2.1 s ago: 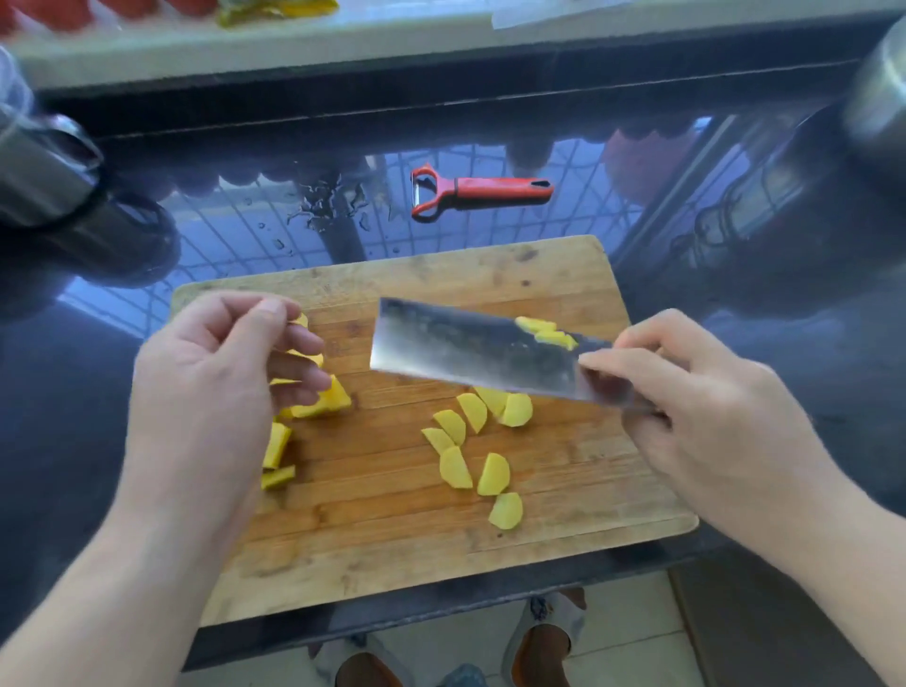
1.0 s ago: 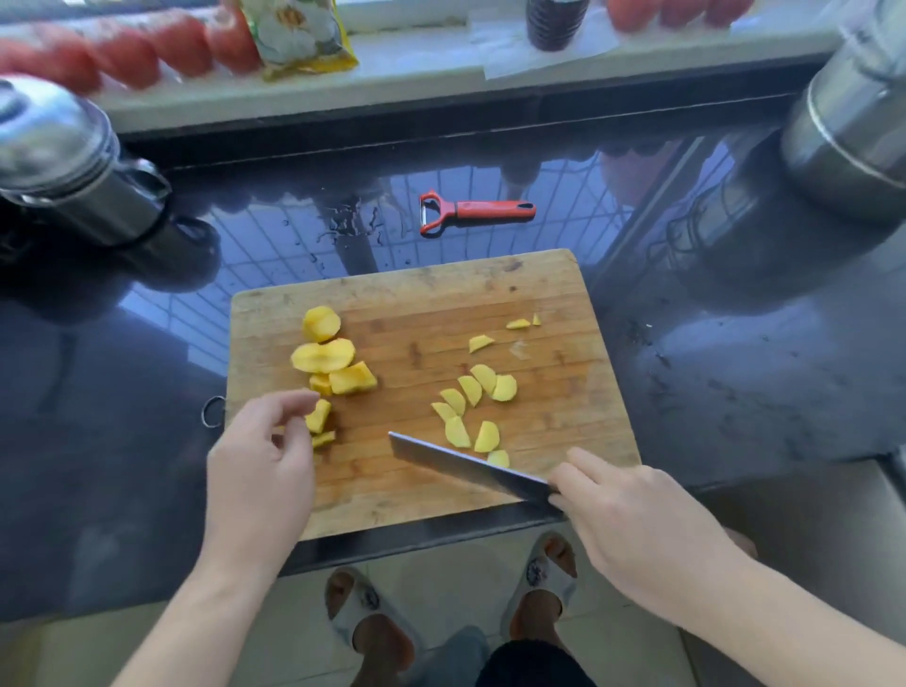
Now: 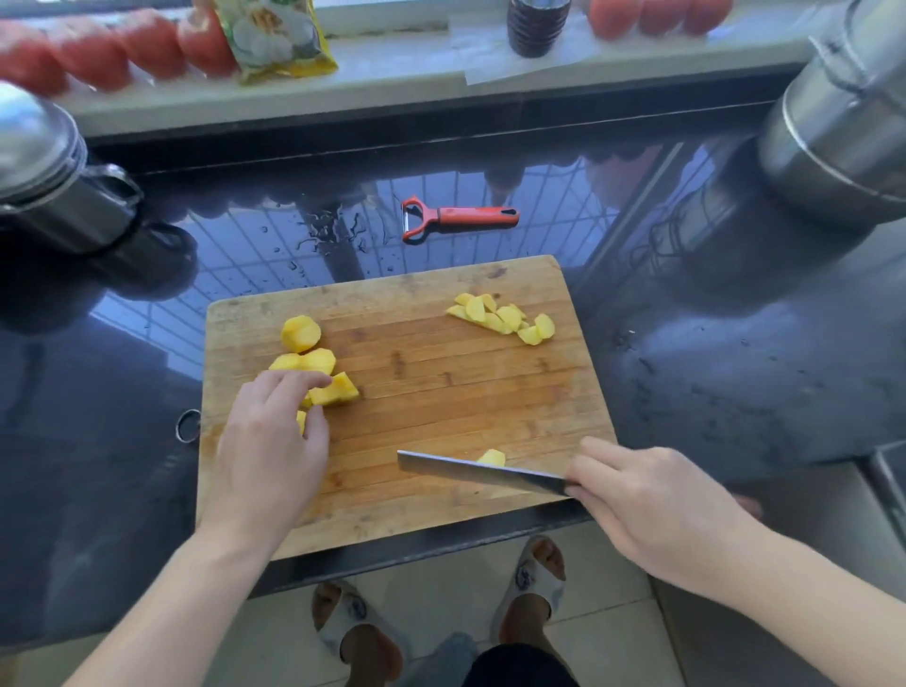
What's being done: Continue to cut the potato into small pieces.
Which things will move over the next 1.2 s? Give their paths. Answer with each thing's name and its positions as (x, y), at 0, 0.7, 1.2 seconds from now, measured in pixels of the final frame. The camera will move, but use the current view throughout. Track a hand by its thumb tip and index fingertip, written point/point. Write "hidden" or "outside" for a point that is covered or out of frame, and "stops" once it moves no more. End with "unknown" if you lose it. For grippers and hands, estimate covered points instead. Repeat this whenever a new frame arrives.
steel cleaver: (491, 475) (520, 330) (514, 305)
single rounded potato slice: (491, 458) (502, 382) (502, 382)
left hand: (315, 414)/(326, 384) (331, 410)/(345, 360) (339, 391)/(340, 386)
right hand: (573, 485)/(580, 495) (589, 358)/(584, 362) (573, 323)/(577, 328)

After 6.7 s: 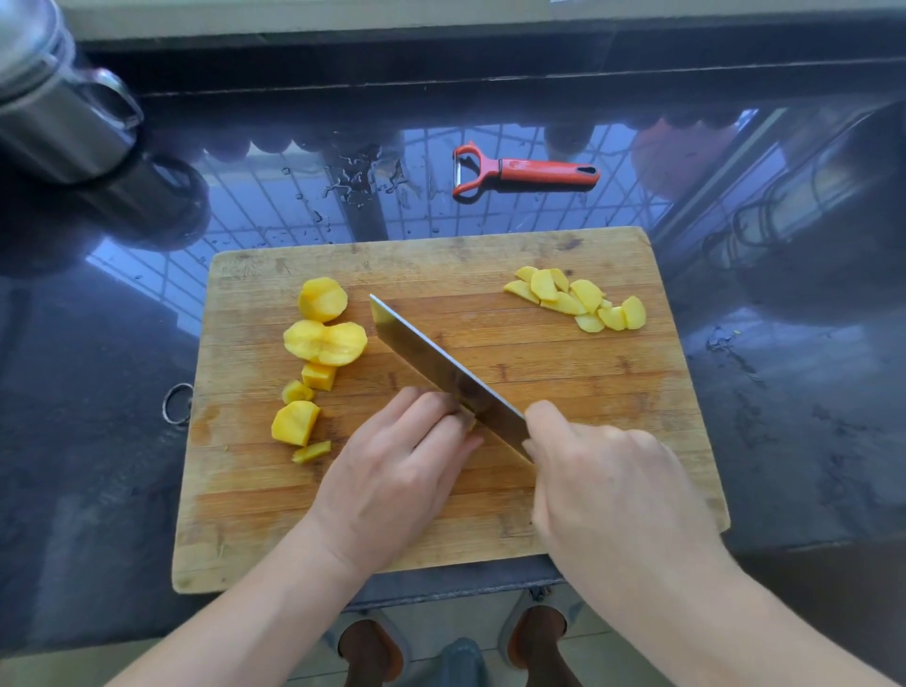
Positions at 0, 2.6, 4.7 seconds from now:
steel cleaver: (456, 378) hidden (459, 401)

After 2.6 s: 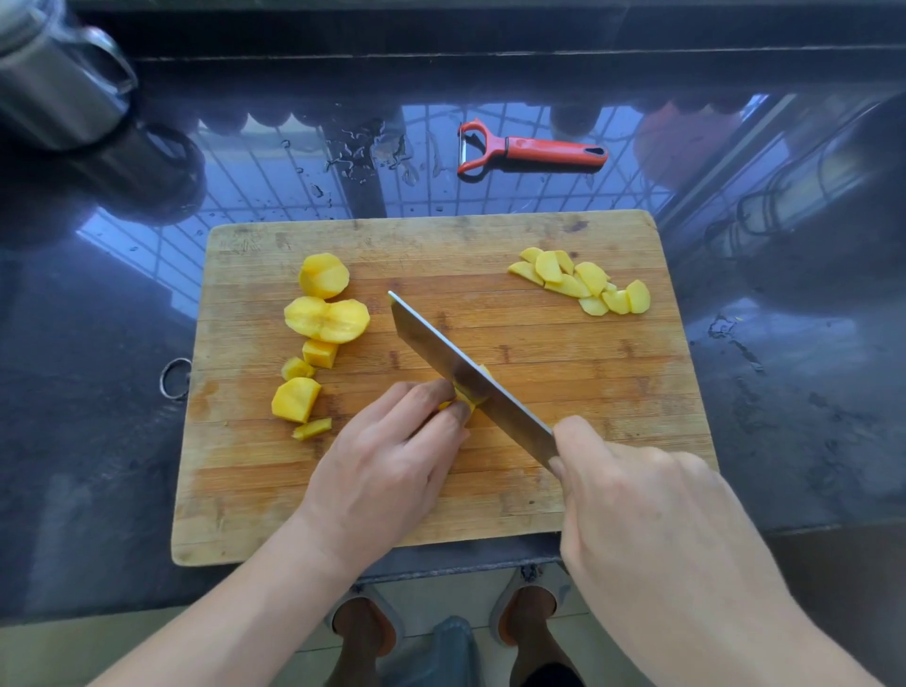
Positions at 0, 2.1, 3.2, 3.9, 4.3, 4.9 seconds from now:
steel cleaver: hidden (462, 380) (465, 385) (519, 330) (538, 341) (487, 374)
angular peeled potato chunk: hidden (459, 403) (459, 409) (454, 412) (441, 410) (440, 414)

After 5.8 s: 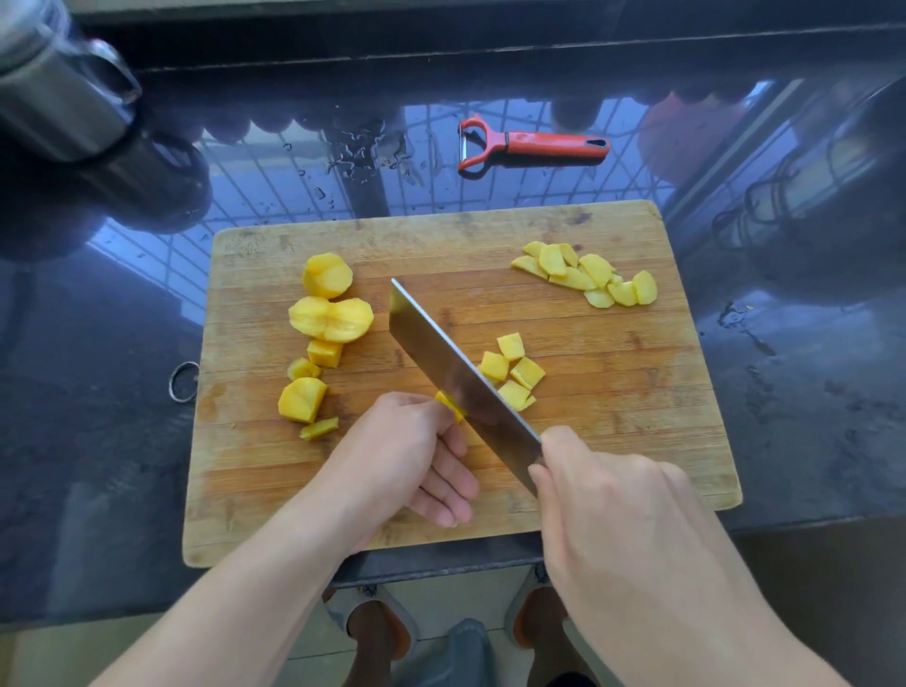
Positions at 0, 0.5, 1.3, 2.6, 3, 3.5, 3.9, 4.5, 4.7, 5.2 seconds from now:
steel cleaver: hidden hidden hidden (533, 338) (582, 330) (669, 362) (694, 371) (574, 356) (562, 359) (574, 326)
rounded peeled potato chunk: (350, 319) (350, 319) (350, 319) (350, 319) (350, 319) (350, 319) (350, 319) (350, 319) (350, 319) (310, 287)
bunch of square potato pieces: (512, 371) (512, 371) (512, 371) (566, 335) (599, 307) (631, 321) (632, 304) (605, 307) stops

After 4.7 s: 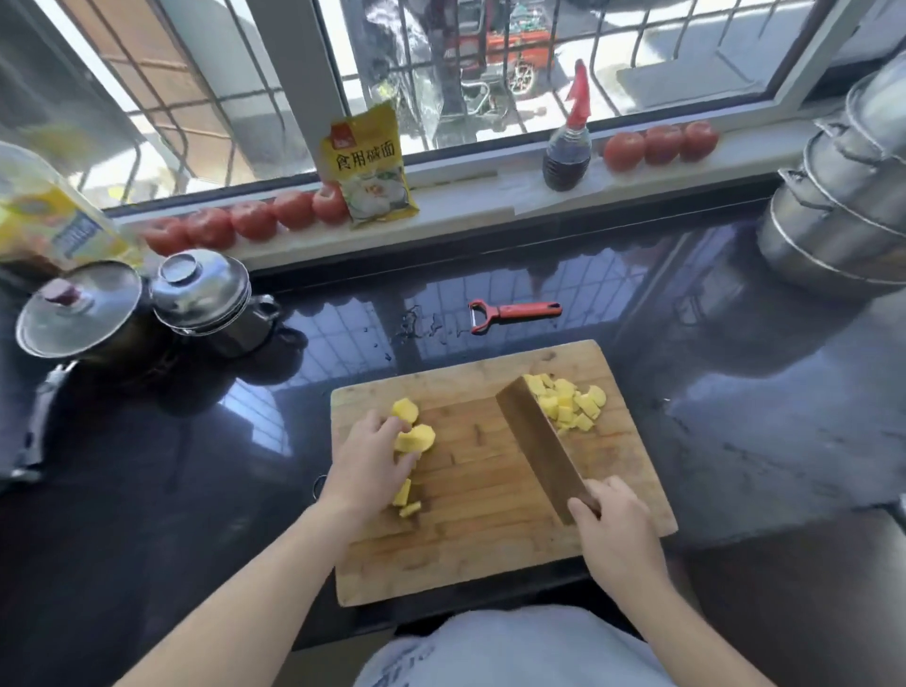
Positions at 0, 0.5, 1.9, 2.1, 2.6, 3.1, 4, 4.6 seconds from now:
steel cleaver: (545, 450) (547, 432) (573, 446) (577, 449) (560, 449) (527, 461) (501, 450) (520, 474)
rounded peeled potato chunk: (420, 438) (403, 424) hidden (497, 494) (502, 485) (510, 478) stops
left hand: (416, 450)/(408, 427) (417, 412)/(414, 417) (496, 499)/(509, 478) (512, 498)/(509, 488) (486, 504)/(487, 496) (498, 488)/(505, 484) (502, 484)/(503, 489) (497, 491)/(505, 492)
right hand: (578, 496)/(567, 504) (588, 473)/(581, 487) (613, 488)/(612, 507) (617, 490)/(616, 507) (604, 488)/(602, 503) (590, 517)/(590, 523) (554, 491)/(551, 497) (589, 519)/(584, 527)

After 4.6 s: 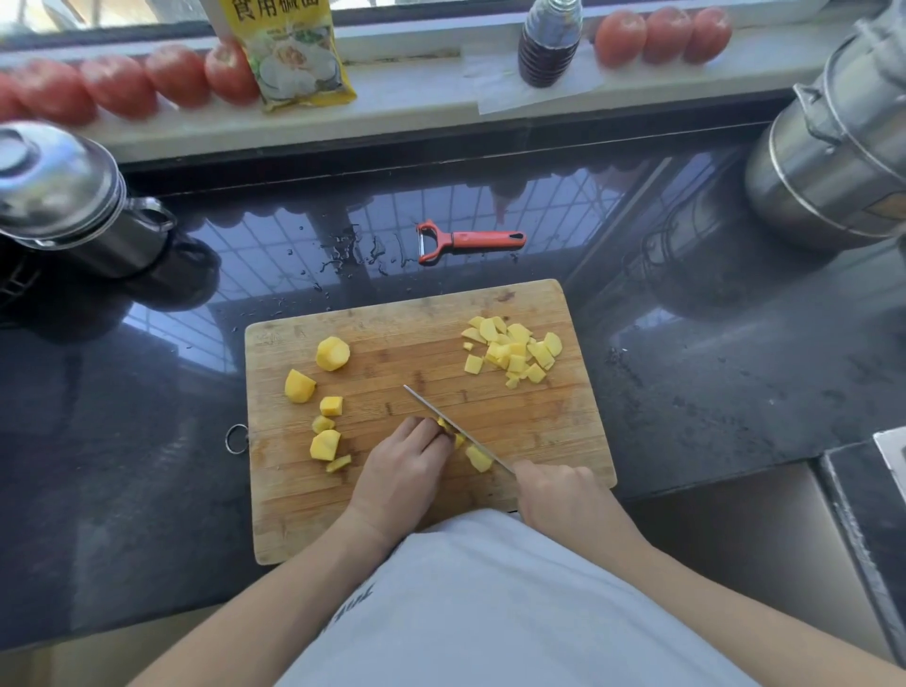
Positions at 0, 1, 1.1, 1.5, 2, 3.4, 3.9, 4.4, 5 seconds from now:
steel cleaver: (462, 432) (495, 381) (491, 406) (504, 376) (471, 415) (478, 425) (490, 436) (488, 428) (475, 402)
rounded peeled potato chunk: (450, 432) (448, 431) (444, 428) (446, 428) (466, 423) stops
left hand: (437, 446)/(445, 448) (434, 442)/(439, 443) (427, 439)/(432, 440) (429, 438)/(435, 438) (442, 446)/(460, 428) stops
right hand: (531, 482)/(525, 490) (546, 422)/(550, 434) (541, 445)/(546, 456) (555, 406)/(556, 417) (547, 488)/(546, 487) (537, 473)/(535, 481) (557, 491)/(560, 500) (554, 495)/(557, 500) (528, 442)/(529, 458)

